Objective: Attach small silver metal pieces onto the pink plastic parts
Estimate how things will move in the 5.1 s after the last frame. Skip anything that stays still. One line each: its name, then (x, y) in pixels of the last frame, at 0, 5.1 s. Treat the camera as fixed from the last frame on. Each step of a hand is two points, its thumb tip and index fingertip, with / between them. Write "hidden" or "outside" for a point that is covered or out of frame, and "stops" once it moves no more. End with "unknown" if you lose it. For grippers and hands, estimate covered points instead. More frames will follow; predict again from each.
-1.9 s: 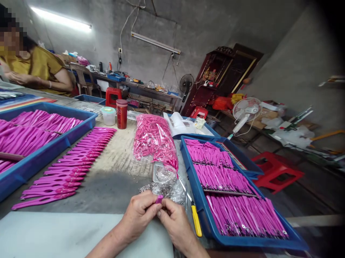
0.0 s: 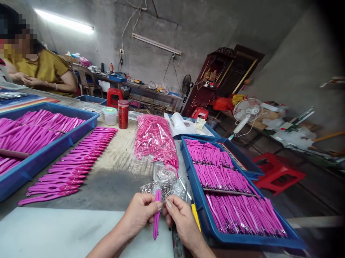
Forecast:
right hand: (166, 199)/(166, 211) (178, 202)/(180, 212)

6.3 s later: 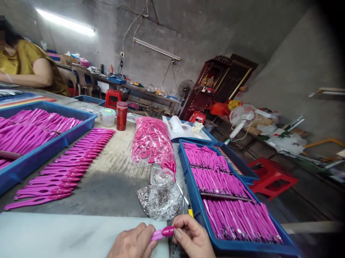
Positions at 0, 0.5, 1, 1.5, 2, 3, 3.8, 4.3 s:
long pink plastic part: (156, 235) (156, 241) (157, 243) (157, 243) (158, 241) (157, 238) (152, 229) (152, 230)
glossy dark pink pointed cap: (168, 231) (166, 238) (164, 242) (163, 242) (165, 240) (163, 237) (157, 228) (158, 228)
left hand: (152, 239)/(151, 240) (153, 242)/(152, 246) (156, 245)/(154, 246) (155, 243)/(153, 246) (157, 241)/(155, 243) (153, 239)/(154, 241) (149, 230)/(148, 232) (148, 229)/(148, 232)
right hand: (176, 230)/(174, 232) (167, 240)/(165, 237) (161, 244)/(158, 248) (161, 246)/(158, 245) (163, 243)/(159, 240) (163, 241)/(158, 237) (167, 197)/(165, 203) (167, 197)/(164, 200)

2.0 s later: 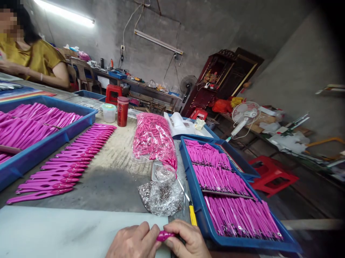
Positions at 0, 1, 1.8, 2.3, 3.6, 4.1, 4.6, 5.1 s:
long pink plastic part: (160, 237) (158, 234) (153, 224) stops
glossy dark pink pointed cap: (166, 236) (164, 233) (158, 223) stops
left hand: (158, 236)/(157, 239) (155, 234)/(155, 236) (150, 225)/(149, 227) stops
right hand: (164, 239)/(160, 236) (164, 237)/(160, 233) (168, 193)/(166, 199) (168, 193)/(164, 196) (166, 194)/(163, 197) stops

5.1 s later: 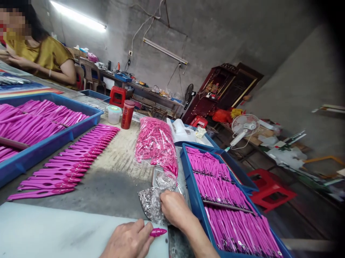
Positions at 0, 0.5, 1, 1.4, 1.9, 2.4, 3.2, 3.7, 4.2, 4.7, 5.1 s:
small silver metal piece: hidden hidden (164, 199) (161, 215) (157, 227) hidden hidden hidden hidden hidden hidden
left hand: (149, 233)/(149, 236) (150, 233)/(150, 236) (150, 233)/(149, 236) (151, 232)/(150, 238) (152, 232)/(150, 239) (150, 232)/(149, 243) (150, 232)/(149, 242) (153, 234)/(150, 242) (154, 233)/(150, 238) stops
right hand: (165, 201)/(162, 204) (166, 198)/(163, 205) (168, 198)/(165, 206) (163, 215)/(164, 226) (161, 227)/(158, 240) (162, 230)/(159, 245) (157, 234)/(154, 239) (158, 229)/(155, 246) (169, 202)/(165, 208) (167, 201)/(163, 205) (167, 200)/(164, 205)

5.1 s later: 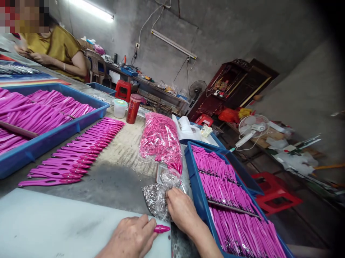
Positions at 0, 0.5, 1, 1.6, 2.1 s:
small silver metal piece: hidden (167, 196) (167, 196) (169, 205) hidden
right hand: (171, 197)/(167, 201) (171, 196)/(167, 203) (172, 197)/(168, 205) (171, 204)/(172, 215) (167, 226)/(166, 236)

